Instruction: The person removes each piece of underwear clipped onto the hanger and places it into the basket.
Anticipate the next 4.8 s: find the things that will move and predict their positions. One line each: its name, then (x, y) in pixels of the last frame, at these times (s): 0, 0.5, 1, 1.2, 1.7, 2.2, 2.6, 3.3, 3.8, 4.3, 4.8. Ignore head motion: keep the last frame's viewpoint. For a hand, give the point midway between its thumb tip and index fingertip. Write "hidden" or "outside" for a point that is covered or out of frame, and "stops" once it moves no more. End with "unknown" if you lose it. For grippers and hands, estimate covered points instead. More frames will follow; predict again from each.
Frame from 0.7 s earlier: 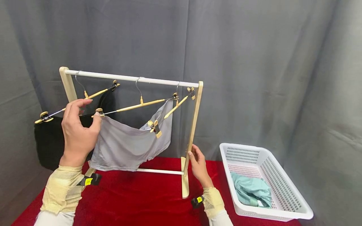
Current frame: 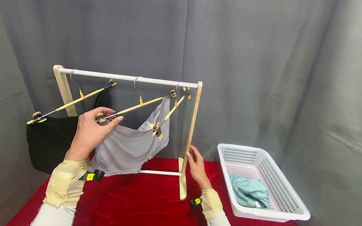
light grey underwear: (129, 146) (127, 146) (126, 145) (124, 143) (121, 152) (127, 167) (131, 174) (139, 177) (143, 181) (150, 183) (152, 183)
wooden clip hanger: (140, 105) (141, 106) (140, 105) (137, 101) (130, 110) (134, 129) (141, 139) (148, 147) (157, 155) (165, 160) (167, 158)
left hand: (121, 116) (122, 115) (121, 114) (118, 112) (109, 123) (113, 141) (120, 150) (124, 155) (133, 159) (140, 161) (140, 161)
right hand: (188, 148) (188, 147) (188, 147) (188, 148) (188, 148) (188, 148) (188, 148) (195, 145) (199, 144) (201, 153) (205, 153)

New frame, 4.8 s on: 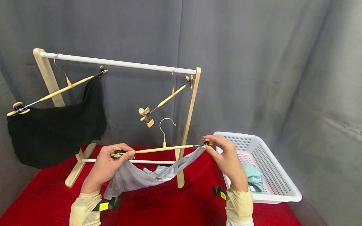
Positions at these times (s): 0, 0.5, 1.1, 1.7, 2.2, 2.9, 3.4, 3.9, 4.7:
light grey underwear: (150, 175) (155, 176) (155, 177) (154, 182) (154, 183) stops
wooden clip hanger: (165, 149) (163, 148) (163, 149) (163, 149) (167, 154) (169, 153) (172, 150) stops
left hand: (137, 153) (135, 149) (135, 149) (136, 148) (140, 150) (141, 149) (137, 145) (139, 145) (140, 145)
right hand: (203, 143) (201, 140) (199, 143) (199, 143) (193, 152) (191, 154) (193, 153) (195, 152) (196, 152)

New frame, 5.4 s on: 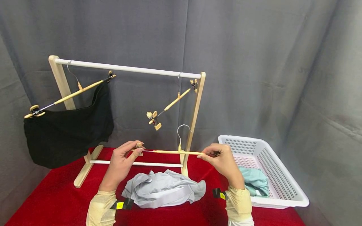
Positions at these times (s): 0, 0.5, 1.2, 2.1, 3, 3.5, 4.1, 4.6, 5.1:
wooden clip hanger: (179, 153) (178, 154) (173, 156) (169, 158) (169, 154) stops
left hand: (146, 146) (145, 147) (149, 152) (150, 160) (150, 157) stops
right hand: (201, 154) (200, 155) (196, 156) (190, 156) (181, 168) (164, 183) (163, 184) (163, 186) (168, 178)

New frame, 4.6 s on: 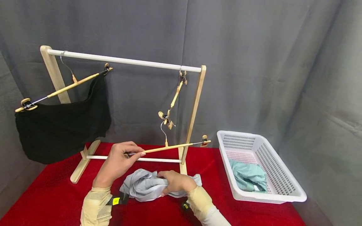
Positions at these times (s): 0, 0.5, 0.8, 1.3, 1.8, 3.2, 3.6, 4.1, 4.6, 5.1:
light grey underwear: (156, 185) (160, 185) (161, 184) (158, 183) (164, 178) (190, 171) (206, 161) (228, 144) (239, 142) (248, 153)
right hand: (162, 182) (166, 174) (166, 171) (162, 175) (169, 170) (196, 154) (212, 146) (235, 134) (248, 133) (251, 141)

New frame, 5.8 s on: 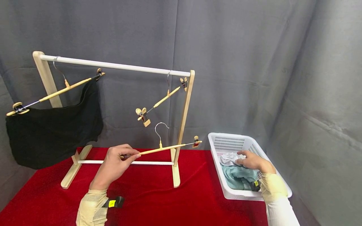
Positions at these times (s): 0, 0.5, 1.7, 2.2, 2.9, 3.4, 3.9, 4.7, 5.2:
light grey underwear: (232, 159) (240, 161) stops
wooden clip hanger: (161, 149) (161, 149) (156, 147) (152, 145) (135, 142) (111, 136) (104, 125) (106, 100) (110, 95)
left hand: (144, 153) (144, 153) (138, 152) (134, 151) (116, 150) (94, 147) (88, 140) (88, 115) (93, 110)
right hand: (233, 156) (229, 153) (191, 146) (179, 143) stops

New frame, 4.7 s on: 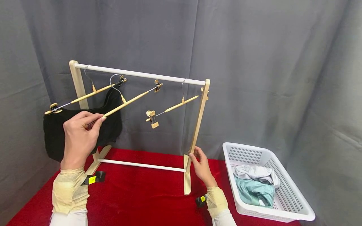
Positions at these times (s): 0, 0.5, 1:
wooden clip hanger: (126, 104) (129, 100) (132, 97)
left hand: (109, 117) (114, 112) (118, 108)

